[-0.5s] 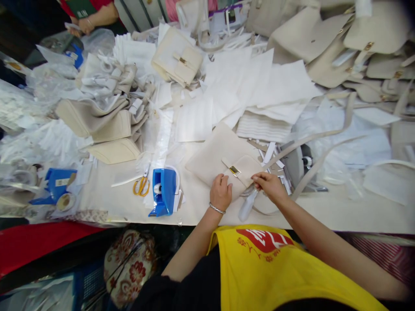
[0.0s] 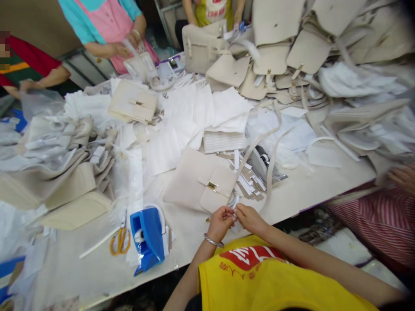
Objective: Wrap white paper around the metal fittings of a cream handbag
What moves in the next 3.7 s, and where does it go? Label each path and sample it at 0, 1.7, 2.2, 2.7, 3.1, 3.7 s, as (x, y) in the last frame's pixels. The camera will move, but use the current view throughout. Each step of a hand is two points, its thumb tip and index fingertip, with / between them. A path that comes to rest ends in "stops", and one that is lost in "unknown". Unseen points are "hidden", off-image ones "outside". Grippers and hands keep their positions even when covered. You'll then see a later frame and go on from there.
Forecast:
cream handbag with long straps: (198, 181) (205, 183) (203, 193) (196, 195) (197, 205) (195, 197)
right hand: (235, 210)/(238, 217) (260, 210)/(256, 207) (257, 194)/(250, 177) (240, 179)/(234, 175) (218, 152)/(205, 145) (190, 169)/(184, 167)

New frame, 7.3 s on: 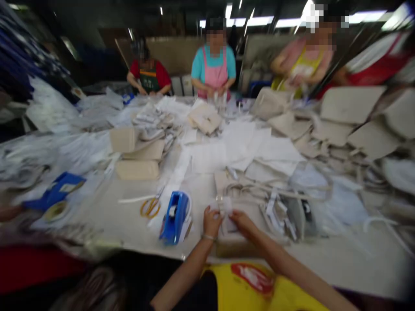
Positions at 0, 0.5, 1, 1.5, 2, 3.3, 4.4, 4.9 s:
cream handbag with long straps: (243, 212) (244, 217) (243, 215) (246, 214) (246, 216) (242, 216) (245, 219) (246, 220)
small white wrapping paper: (223, 206) (224, 208) (222, 206) (225, 205) (222, 204) (223, 205) (230, 204) (231, 204)
left hand: (221, 222)/(220, 219) (224, 218)/(219, 214) (222, 210)/(222, 208) (227, 211)/(225, 208) (226, 210)/(224, 207) (226, 212)/(224, 208) (234, 213)/(233, 213) (234, 213)/(232, 203)
right hand: (233, 201)/(229, 208) (228, 218)/(226, 215) (227, 218)/(225, 213) (230, 213)/(228, 215) (229, 217)/(228, 205) (231, 204)/(230, 207) (236, 204)/(239, 209) (237, 205)/(239, 211)

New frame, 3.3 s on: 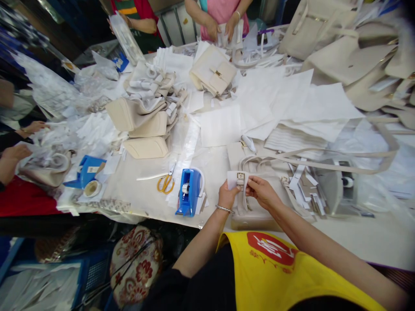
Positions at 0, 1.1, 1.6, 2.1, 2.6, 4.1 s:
cream handbag with long straps: (259, 192) (263, 196) (264, 197) (267, 195) (268, 198) (274, 199)
small white wrapping paper: (237, 181) (246, 179) (247, 179) (248, 178) (251, 182) (259, 184)
left hand: (240, 188)/(238, 182) (250, 188)/(249, 187) (249, 189)/(248, 177) (252, 188)/(247, 177) (252, 182)/(251, 181) (263, 187)/(257, 191)
right hand: (247, 180)/(245, 182) (252, 180)/(257, 184) (253, 180)/(256, 186) (253, 174)/(258, 184) (255, 177)/(260, 185) (392, 211)/(387, 212)

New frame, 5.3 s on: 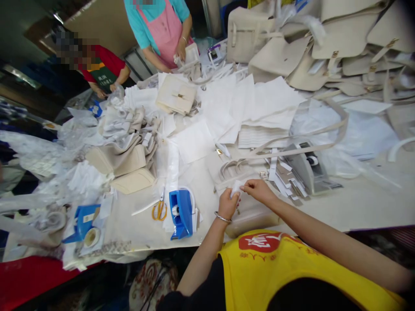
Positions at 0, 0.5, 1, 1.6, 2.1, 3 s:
small white wrapping paper: (236, 187) (232, 189) (235, 190) (239, 192) (224, 191) (224, 194)
left hand: (239, 193)/(239, 195) (230, 192)/(234, 195) (233, 194)/(239, 198) (243, 196)/(244, 197) (226, 188)/(226, 189) (224, 192)/(226, 192)
right hand: (242, 187)/(247, 192) (239, 191)/(239, 193) (238, 184)/(237, 187) (237, 186)/(237, 190) (225, 200)/(231, 202) (228, 208)/(228, 209)

